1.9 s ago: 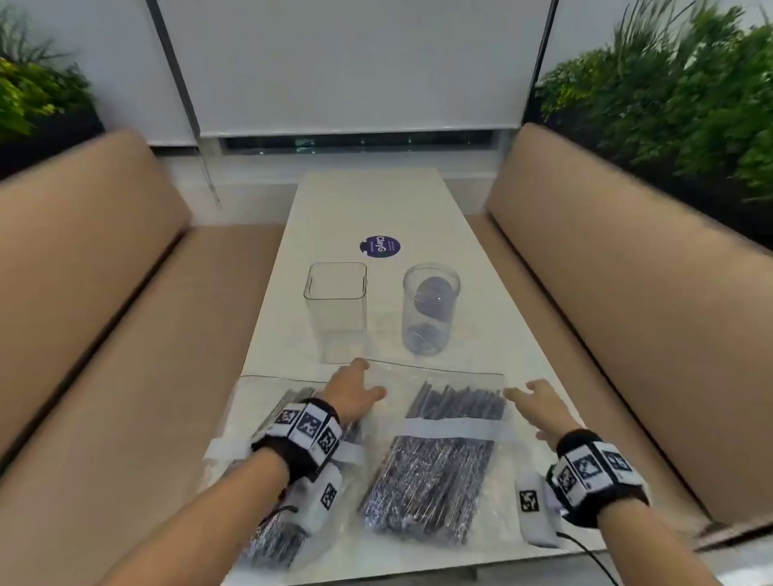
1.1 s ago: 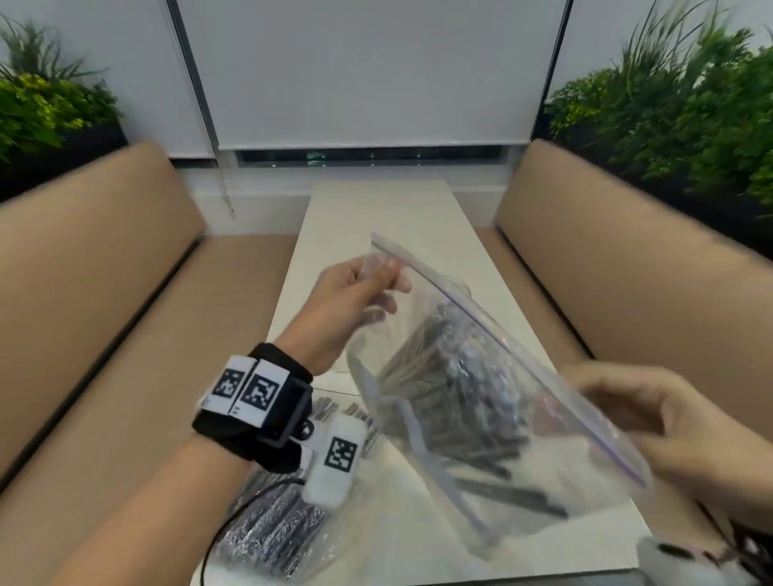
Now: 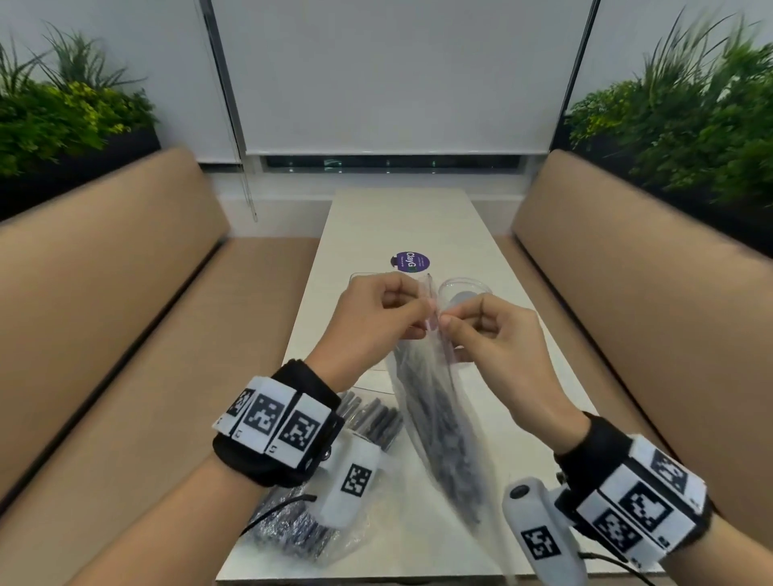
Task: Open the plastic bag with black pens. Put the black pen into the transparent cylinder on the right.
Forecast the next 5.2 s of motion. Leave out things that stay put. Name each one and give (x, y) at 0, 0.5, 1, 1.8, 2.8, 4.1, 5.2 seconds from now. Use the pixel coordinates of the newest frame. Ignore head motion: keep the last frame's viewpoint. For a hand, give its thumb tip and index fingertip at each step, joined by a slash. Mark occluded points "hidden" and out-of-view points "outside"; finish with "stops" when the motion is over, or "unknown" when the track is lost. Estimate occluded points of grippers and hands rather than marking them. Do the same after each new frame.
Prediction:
clear zip bag of black pens: (441, 417) (423, 421) (402, 423) (394, 436) (436, 382) (491, 411) (539, 363)
left hand: (434, 301)/(435, 310) (425, 297)/(432, 302) (418, 295)/(419, 302) (393, 300)/(396, 308) (319, 363)/(379, 328) (450, 403)/(475, 335) (516, 412)/(474, 325)
right hand: (444, 318)/(443, 324) (420, 293)/(416, 304) (420, 309)/(410, 305) (426, 307)/(438, 318) (524, 366)/(512, 353) (529, 359)/(505, 356) (563, 361)/(538, 330)

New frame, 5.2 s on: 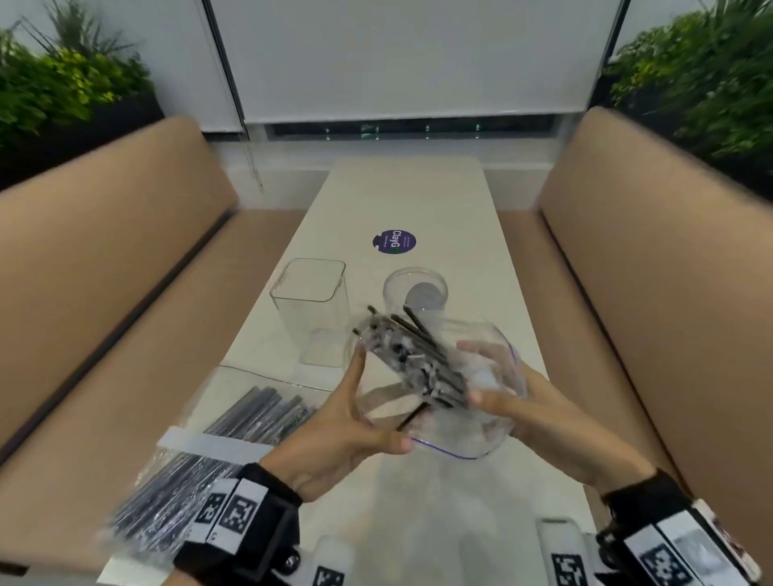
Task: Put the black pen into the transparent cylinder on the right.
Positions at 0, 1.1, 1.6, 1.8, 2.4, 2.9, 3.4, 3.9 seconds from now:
clear zip bag of black pens: (444, 393) (416, 379) (399, 396) (400, 399) (396, 346) (371, 355) (337, 395) (345, 364)
bunch of wrapped black pens: hidden hidden (440, 350) (429, 334) (392, 230) (429, 72) (408, 274) (365, 267)
left hand: (408, 451)/(381, 335) (409, 384)/(389, 325) (385, 399)/(390, 382) (402, 400)/(405, 373) (377, 327)/(379, 312) (350, 350)/(351, 335) (318, 384)/(317, 364) (321, 353)/(326, 340)
right hand: (469, 395)/(454, 348) (461, 321)/(468, 314) (456, 378)/(448, 323) (422, 337)/(424, 322) (413, 196)/(407, 195) (476, 0)/(478, 4) (414, 250)/(422, 251) (432, 232)/(439, 222)

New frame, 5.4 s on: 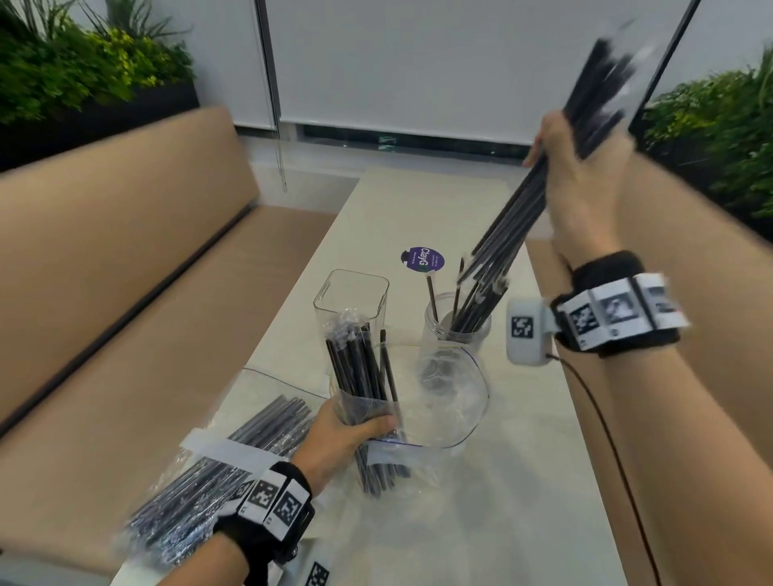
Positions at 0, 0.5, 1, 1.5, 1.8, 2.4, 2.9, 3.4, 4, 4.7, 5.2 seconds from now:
clear zip bag of black pens: (408, 423) (393, 422) (391, 414) (385, 415) (385, 410) (426, 421) (419, 433) (421, 430) (396, 427) stops
bunch of wrapped black pens: (550, 169) (468, 301) (463, 311) (463, 311) (465, 301) (466, 308) (466, 308) (466, 308) hidden hidden hidden
bunch of wrapped black pens: hidden hidden hidden hidden hidden (386, 370) (468, 342) (565, 180) (505, 258) (509, 232) (484, 281)
bunch of wrapped black pens: hidden hidden hidden hidden hidden hidden (403, 387) (378, 427) (349, 425) (355, 429) (355, 430)
left hand: (390, 422)/(388, 406) (379, 423)/(377, 405) (375, 417)/(375, 401) (368, 416)/(367, 399) (368, 413)/(368, 398) (412, 411)/(414, 393) (435, 427)/(437, 402) (406, 423)/(406, 416) (377, 420)/(375, 407) stops
right hand: (548, 115)/(541, 139) (466, 268)/(502, 235) (451, 267)/(430, 267) (436, 273)/(460, 240) (471, 257)/(474, 254) (377, 369)/(388, 342) (462, 303)/(455, 316) (586, 111)/(585, 126) (506, 208)/(520, 207) (517, 173)/(529, 164) (492, 232)/(538, 178)

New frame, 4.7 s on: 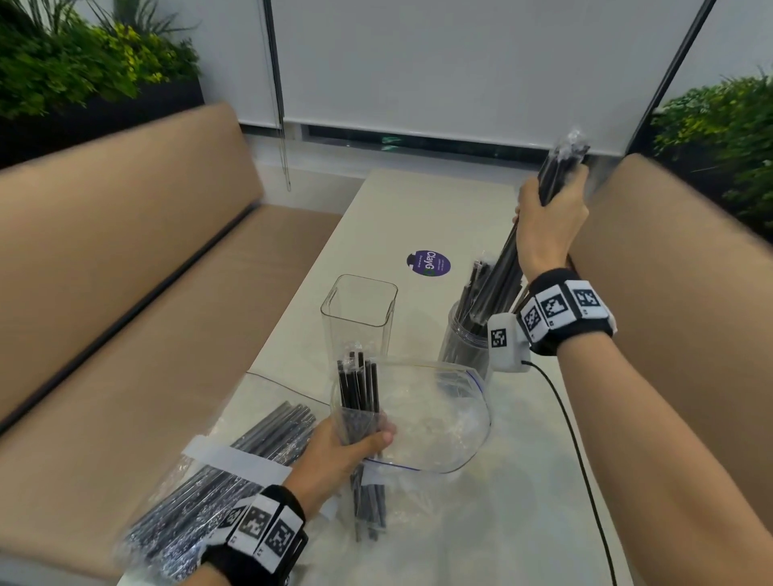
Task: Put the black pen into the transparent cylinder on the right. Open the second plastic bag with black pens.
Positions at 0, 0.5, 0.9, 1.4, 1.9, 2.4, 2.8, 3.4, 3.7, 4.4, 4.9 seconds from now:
clear zip bag of black pens: (408, 441) (407, 441) (410, 439) (405, 432) (401, 438) (451, 441) (459, 479) (459, 479) (459, 479) (459, 479) (478, 477)
bunch of wrapped black pens: (525, 242) (497, 290) (481, 318) (487, 308) (494, 312) (494, 312) (494, 312) hidden hidden hidden hidden
bunch of wrapped black pens: (362, 441) (362, 441) (363, 438) (359, 432) (389, 410) (541, 307) (528, 292) (496, 317) (484, 327) stops
left hand: (391, 434)/(389, 421) (387, 434)/(387, 419) (389, 430)/(388, 418) (386, 426)/(384, 412) (417, 413)/(412, 388) (454, 441)/(449, 429) (390, 449)/(380, 475) unknown
right hand: (534, 181)/(546, 172) (506, 240)/(556, 186) (487, 261)/(483, 255) (490, 264)/(501, 259) (403, 347)/(418, 328) (565, 227)/(553, 249) (554, 221)/(550, 230) unknown

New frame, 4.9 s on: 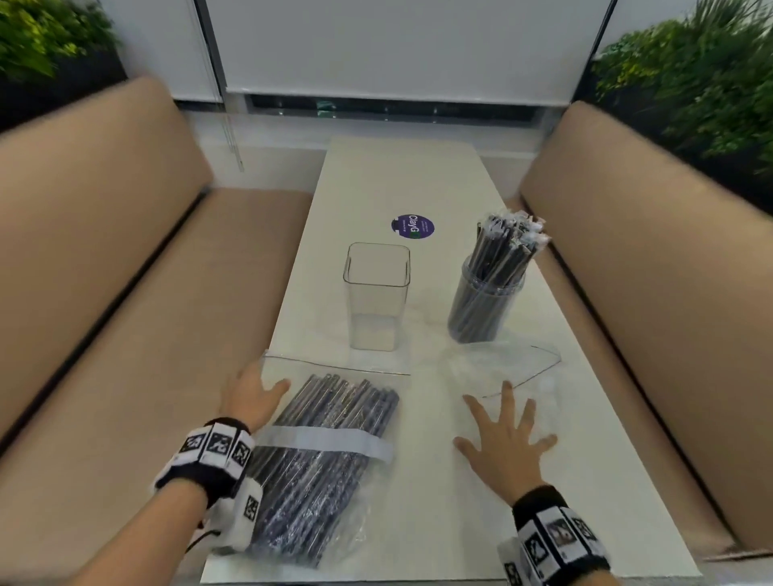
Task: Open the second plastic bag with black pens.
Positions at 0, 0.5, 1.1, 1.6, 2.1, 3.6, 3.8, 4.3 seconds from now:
clear zip bag of black pens: (510, 405) (552, 416) (557, 394) stops
clear zip bag of black pens: (320, 457) (339, 458) (424, 439) (363, 467) (367, 438) (416, 404) (423, 422) (414, 440)
left hand: (289, 382)/(270, 364) (292, 362)/(297, 365) (334, 303)/(337, 308) (356, 326)/(381, 334) (377, 326)/(371, 342) (322, 394)/(345, 306) (354, 410)/(370, 329) (356, 430)/(346, 323)
right hand: (455, 436)/(465, 395) (512, 447)/(513, 408) (386, 349)/(387, 333) (372, 345)/(360, 342) (367, 320)/(374, 339) (498, 358)/(481, 351) (509, 367)/(494, 368) (472, 443)/(441, 386)

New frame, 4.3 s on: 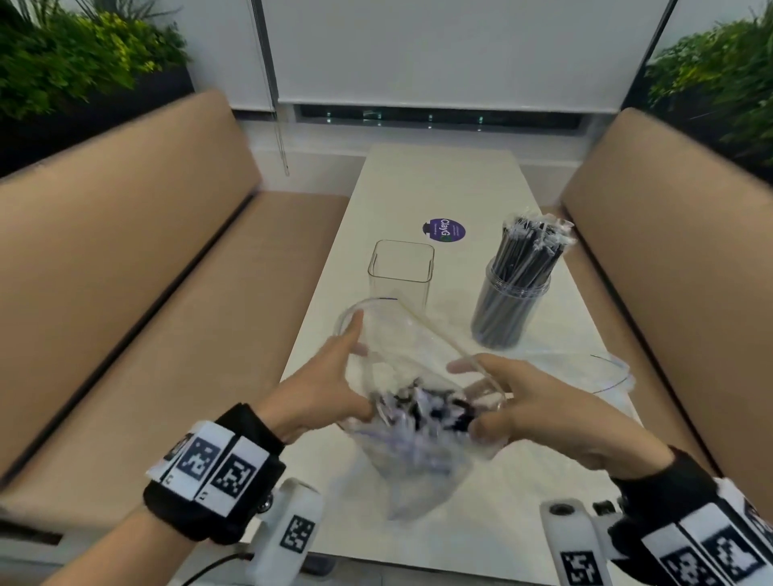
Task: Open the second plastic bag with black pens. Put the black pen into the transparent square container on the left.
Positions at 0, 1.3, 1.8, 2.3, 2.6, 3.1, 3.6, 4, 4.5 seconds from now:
clear zip bag of black pens: (417, 417) (408, 395) (416, 398) (423, 388) (397, 376) (371, 368) (358, 342) stops
bunch of thick wrapped black pens: hidden hidden hidden hidden hidden hidden (398, 301) (401, 297) (410, 257)
left hand: (366, 408)/(365, 309) (356, 450)/(364, 322) (414, 432)/(352, 323) (429, 438)/(383, 374) (403, 437)/(376, 372) (366, 427)/(356, 327) (368, 370)/(336, 317) (369, 368)/(342, 313) (360, 367)/(337, 319)
right hand: (475, 429)/(450, 373) (473, 377)/(454, 354) (454, 349)/(439, 351) (472, 406)/(442, 378) (420, 354)/(402, 343) (382, 363)/(376, 355) (379, 302)/(395, 263) (379, 279)/(381, 278) (405, 205)/(396, 218)

